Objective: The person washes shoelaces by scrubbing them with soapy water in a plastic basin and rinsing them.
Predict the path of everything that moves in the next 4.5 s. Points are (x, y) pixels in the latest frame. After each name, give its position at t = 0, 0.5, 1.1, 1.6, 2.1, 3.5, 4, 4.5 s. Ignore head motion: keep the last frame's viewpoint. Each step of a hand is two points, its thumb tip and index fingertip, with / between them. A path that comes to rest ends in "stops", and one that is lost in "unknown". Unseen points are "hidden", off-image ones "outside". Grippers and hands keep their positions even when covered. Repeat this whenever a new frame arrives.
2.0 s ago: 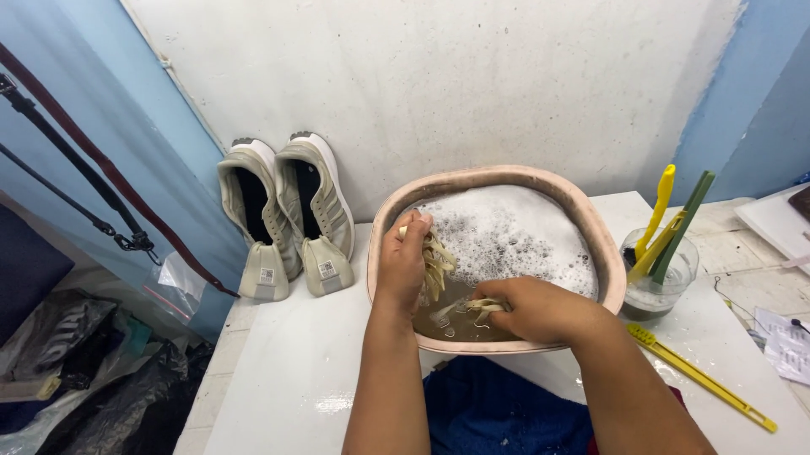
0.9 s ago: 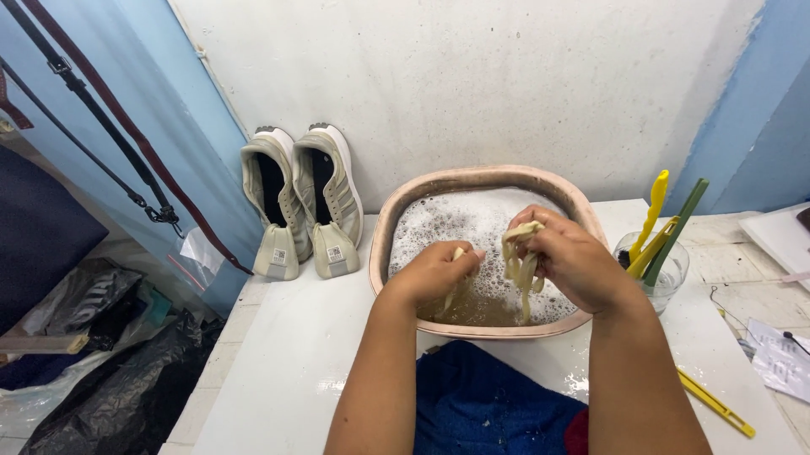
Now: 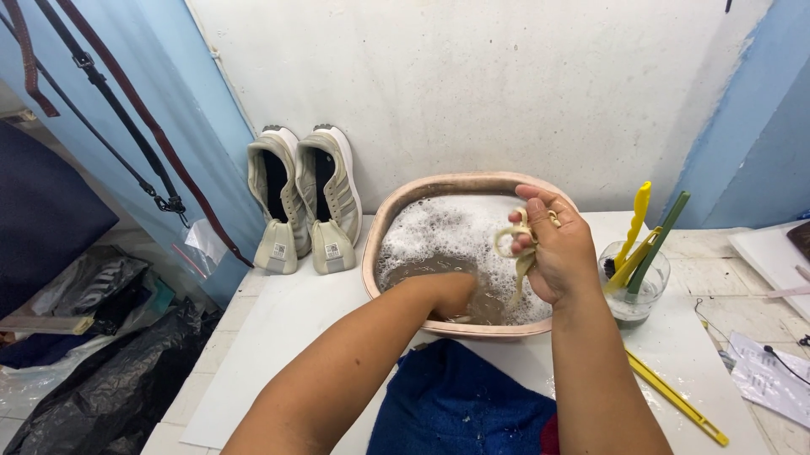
bunch of beige shoelaces: (523, 248) (530, 246) (538, 238) (539, 236) (508, 248) (480, 299) (486, 295) (517, 212)
left hand: (465, 313)/(465, 304) (493, 299)/(487, 282) (526, 301)/(513, 276) (516, 312)/(522, 297) (510, 238)/(526, 264) (477, 318)/(474, 294) (485, 312)/(487, 301) (521, 200)/(533, 201)
right hand: (534, 200)/(521, 192) (557, 181)/(540, 213) (524, 198)/(533, 214) (527, 189)/(531, 195) (497, 206)/(497, 203) (516, 213)/(510, 218) (501, 226)/(500, 233) (546, 196)/(514, 189)

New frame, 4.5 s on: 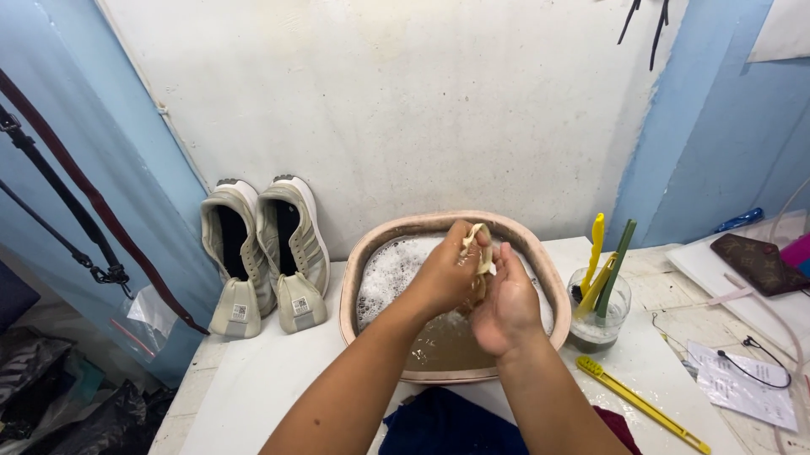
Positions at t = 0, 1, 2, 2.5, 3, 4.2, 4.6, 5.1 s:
bunch of beige shoelaces: (480, 259) (436, 310) (437, 299) (439, 282) (432, 296) (447, 293) (448, 296) (444, 283)
left hand: (482, 248)/(494, 248) (360, 274)/(373, 271) (421, 280)/(438, 261) (451, 279)/(471, 265) (412, 299)/(426, 288) (425, 290)/(437, 279) (455, 283)/(443, 269) (428, 271)/(470, 261)
right hand: (504, 241)/(473, 235) (425, 293)/(438, 305) (447, 327)/(417, 290) (425, 295)/(438, 297) (490, 337)/(497, 345) (478, 305)/(485, 323) (423, 268)/(422, 258) (437, 283)/(435, 288)

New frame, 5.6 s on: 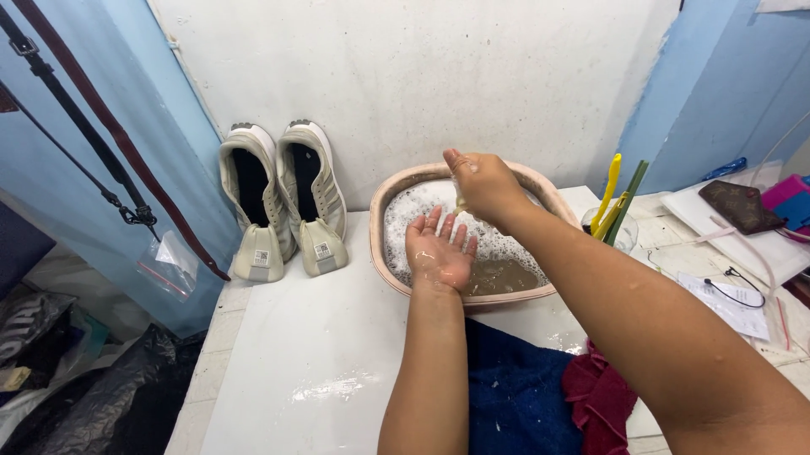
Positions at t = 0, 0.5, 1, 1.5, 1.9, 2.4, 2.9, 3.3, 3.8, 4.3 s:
bunch of beige shoelaces: (462, 200) (443, 213) (446, 213) hidden hidden hidden (464, 188) (437, 196) (436, 221) (424, 202)
left hand: (423, 215)/(438, 206) (425, 218)/(438, 221) (404, 214)/(438, 204) (381, 224)/(399, 228) (384, 223)/(397, 223) (382, 230)/(388, 228) (400, 212)/(413, 210) (414, 238)/(438, 229) (418, 237)/(442, 217) (415, 232)/(444, 217)
right hand: (446, 152)/(452, 191) (419, 196)/(433, 186) (429, 209)/(441, 216) (456, 188)/(458, 219) (478, 291)/(475, 276) (477, 283)/(467, 270) (442, 173)/(442, 173) (425, 205)/(411, 191) (407, 166)/(419, 209) (419, 178)/(413, 193)

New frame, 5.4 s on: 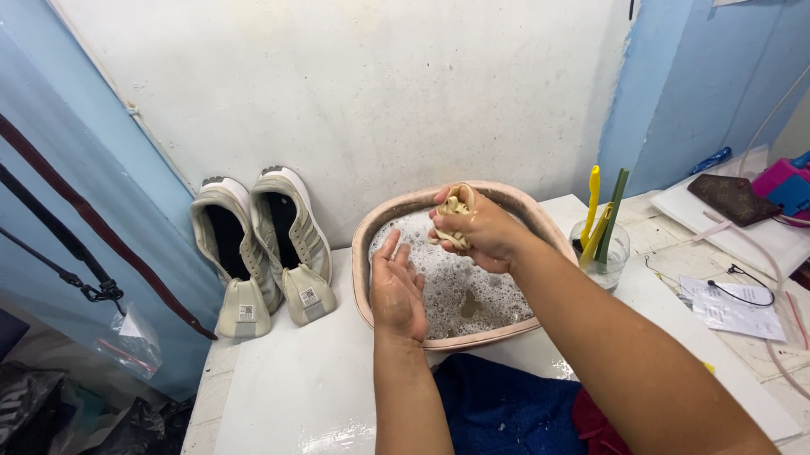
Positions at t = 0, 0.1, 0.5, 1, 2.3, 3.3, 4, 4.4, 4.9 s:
bunch of beige shoelaces: (453, 219) (457, 222) (488, 219) (477, 231) (516, 238) (504, 238) (509, 243) (509, 238) (507, 236)
left hand: (384, 241)/(394, 228) (380, 241)/(384, 225) (383, 243)/(387, 224) (379, 242)/(395, 230) (434, 262)/(429, 259) (439, 255)/(432, 230) (438, 263)/(449, 251) (437, 208)/(430, 244) (422, 230)/(421, 248)
right hand: (432, 222)/(437, 202) (441, 217)/(435, 208) (504, 172)/(477, 207) (527, 192)/(473, 192) (536, 201)/(500, 204) (515, 203)/(486, 204) (519, 208)/(495, 209) stops

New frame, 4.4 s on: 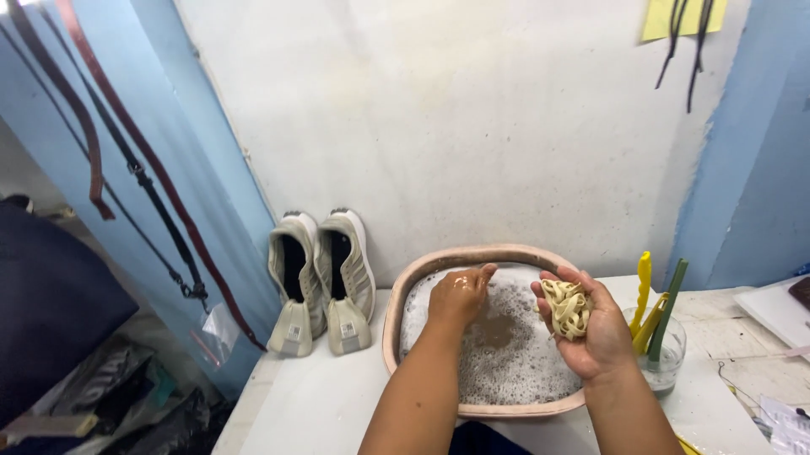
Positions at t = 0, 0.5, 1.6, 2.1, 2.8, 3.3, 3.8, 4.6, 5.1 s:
bunch of beige shoelaces: (566, 307) (564, 304) (569, 306) (551, 312) (544, 313) (545, 312) (539, 310) (660, 293) (689, 298)
left hand: (493, 263)/(482, 297) (475, 281)/(473, 300) (496, 336)/(490, 326) (481, 325)/(476, 324) (480, 285)/(471, 263) (466, 278)/(440, 266) (505, 299)/(493, 284) (447, 333)/(413, 328) (484, 260)/(504, 250)
right hand: (583, 274)/(557, 271) (579, 272)/(554, 270) (582, 274)/(558, 271) (566, 278)/(542, 275) (558, 279)/(536, 276) (562, 278)/(538, 275) (556, 277)/(535, 274) (703, 259)/(677, 243) (744, 266)/(714, 245)

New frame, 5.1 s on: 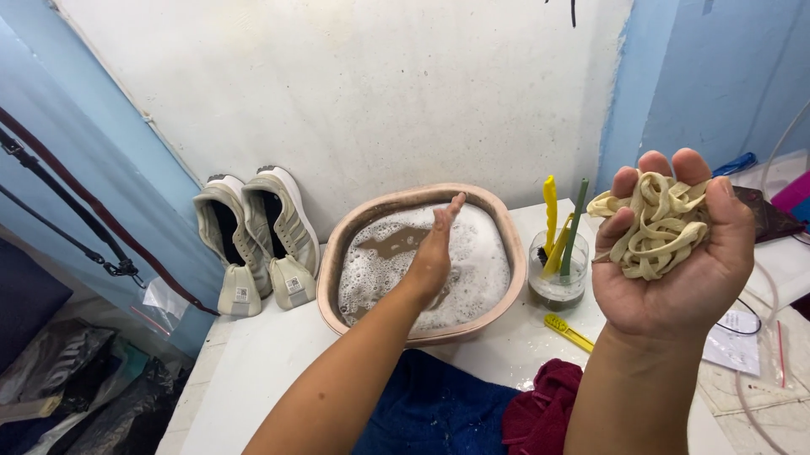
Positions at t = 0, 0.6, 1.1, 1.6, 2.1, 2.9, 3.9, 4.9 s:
bunch of beige shoelaces: (654, 225) (662, 225) (652, 221) (668, 212) (701, 222) (685, 227) (687, 240) (686, 235)
left hand: (437, 209)/(463, 194) (489, 231)/(504, 254) (475, 285)/(468, 289) (463, 185)/(474, 190) (526, 164)/(535, 182) (541, 175)/(550, 203) (355, 210)/(379, 203) (471, 213)/(487, 231)
right hand: (714, 182)/(682, 162) (721, 184)/(691, 163) (706, 182)/(678, 162) (727, 173)/(700, 153) (780, 183)/(746, 160) (763, 187)/(729, 162) (754, 203)/(727, 179) (757, 197)/(725, 172)

